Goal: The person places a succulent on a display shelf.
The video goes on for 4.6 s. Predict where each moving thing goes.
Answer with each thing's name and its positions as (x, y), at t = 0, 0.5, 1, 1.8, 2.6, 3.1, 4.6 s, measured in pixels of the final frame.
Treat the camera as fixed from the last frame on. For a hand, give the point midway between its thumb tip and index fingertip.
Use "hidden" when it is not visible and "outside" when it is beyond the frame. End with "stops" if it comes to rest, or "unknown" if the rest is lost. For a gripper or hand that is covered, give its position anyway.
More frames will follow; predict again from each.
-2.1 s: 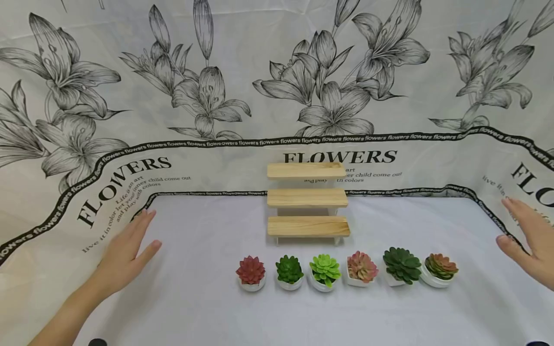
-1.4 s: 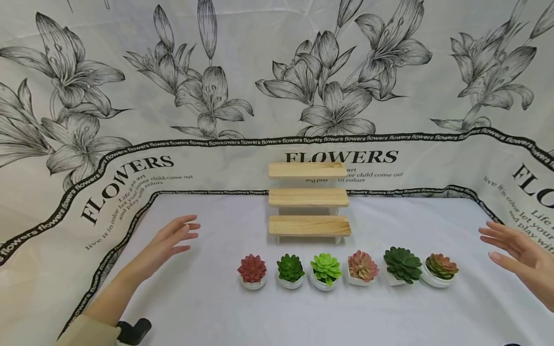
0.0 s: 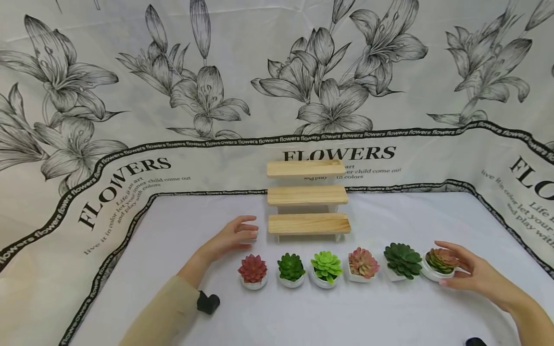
red-green succulent in round white pot: (440, 264) (439, 264) (439, 258) (439, 224) (401, 186) (364, 173) (288, 158)
left hand: (264, 225) (276, 221) stops
right hand: (444, 257) (440, 258) (441, 254) (441, 222) (404, 185) (367, 171) (299, 153)

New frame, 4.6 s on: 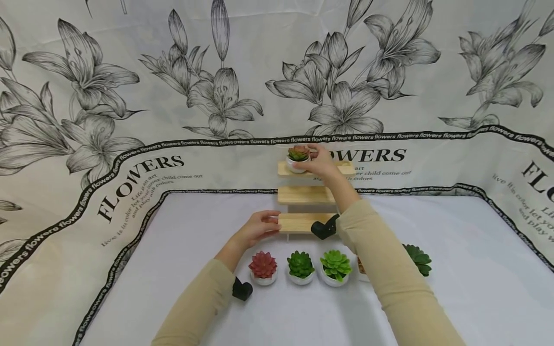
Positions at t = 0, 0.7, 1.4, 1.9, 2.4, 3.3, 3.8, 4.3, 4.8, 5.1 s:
large dark green succulent in square white pot: (417, 260) (417, 260) (417, 260) (417, 260) (417, 260) (417, 260) (414, 259) (414, 249) (415, 224) (407, 209)
right hand: (309, 154) (345, 152) (381, 164) (424, 202) (444, 241) (428, 261) (422, 262) (424, 251) (424, 229) (414, 212)

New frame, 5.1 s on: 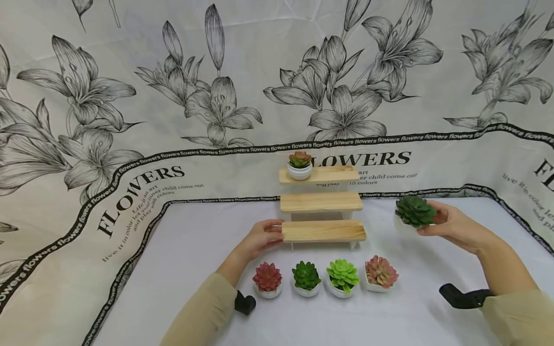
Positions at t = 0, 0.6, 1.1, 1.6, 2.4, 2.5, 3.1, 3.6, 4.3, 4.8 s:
large dark green succulent in square white pot: (414, 215) (389, 184) (376, 172) (364, 162) (343, 159) (341, 159) stops
right hand: (422, 217) (397, 189) (384, 174) (372, 164) (354, 159) (353, 159) (357, 160) (367, 171) (382, 210) (395, 235)

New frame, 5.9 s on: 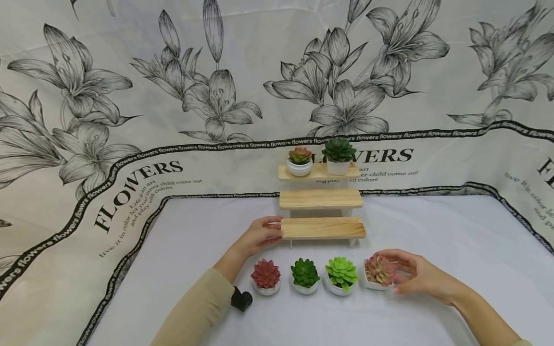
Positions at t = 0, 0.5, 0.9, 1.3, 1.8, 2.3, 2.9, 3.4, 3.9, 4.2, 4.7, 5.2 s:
pink succulent in angular white pot: (378, 272) (379, 272) (378, 272) (377, 271) (380, 268) (382, 255) (379, 241) (371, 226) (360, 215) (351, 205) (335, 195) (326, 189)
right hand: (392, 269) (387, 273) (387, 272) (387, 271) (391, 267) (392, 254) (390, 240) (383, 226) (371, 215) (362, 206) (348, 194) (338, 189)

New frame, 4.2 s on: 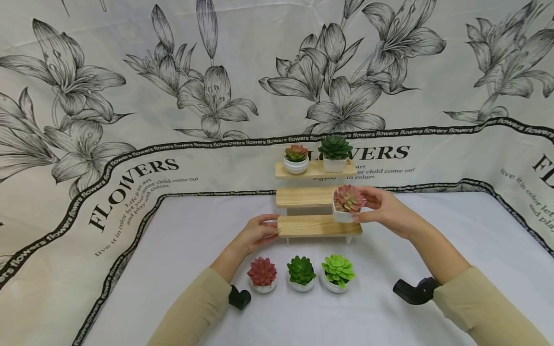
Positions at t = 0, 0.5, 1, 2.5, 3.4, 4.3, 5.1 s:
pink succulent in angular white pot: (347, 203) (332, 192) (322, 186) (301, 186) stops
right hand: (359, 203) (344, 192) (335, 186) (314, 187) (318, 187) (339, 194) (355, 215)

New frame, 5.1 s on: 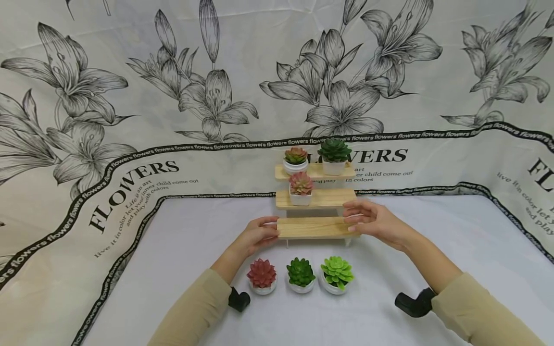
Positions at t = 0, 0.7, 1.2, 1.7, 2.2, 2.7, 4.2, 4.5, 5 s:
lime green succulent in round white pot: (336, 274) (336, 274) (336, 274) (336, 274) (336, 274) (336, 274) (334, 271) (334, 269) (335, 262)
right hand: (353, 217) (355, 240) (356, 252) (355, 260) (352, 267) (347, 270) (341, 272) (341, 269) (344, 263)

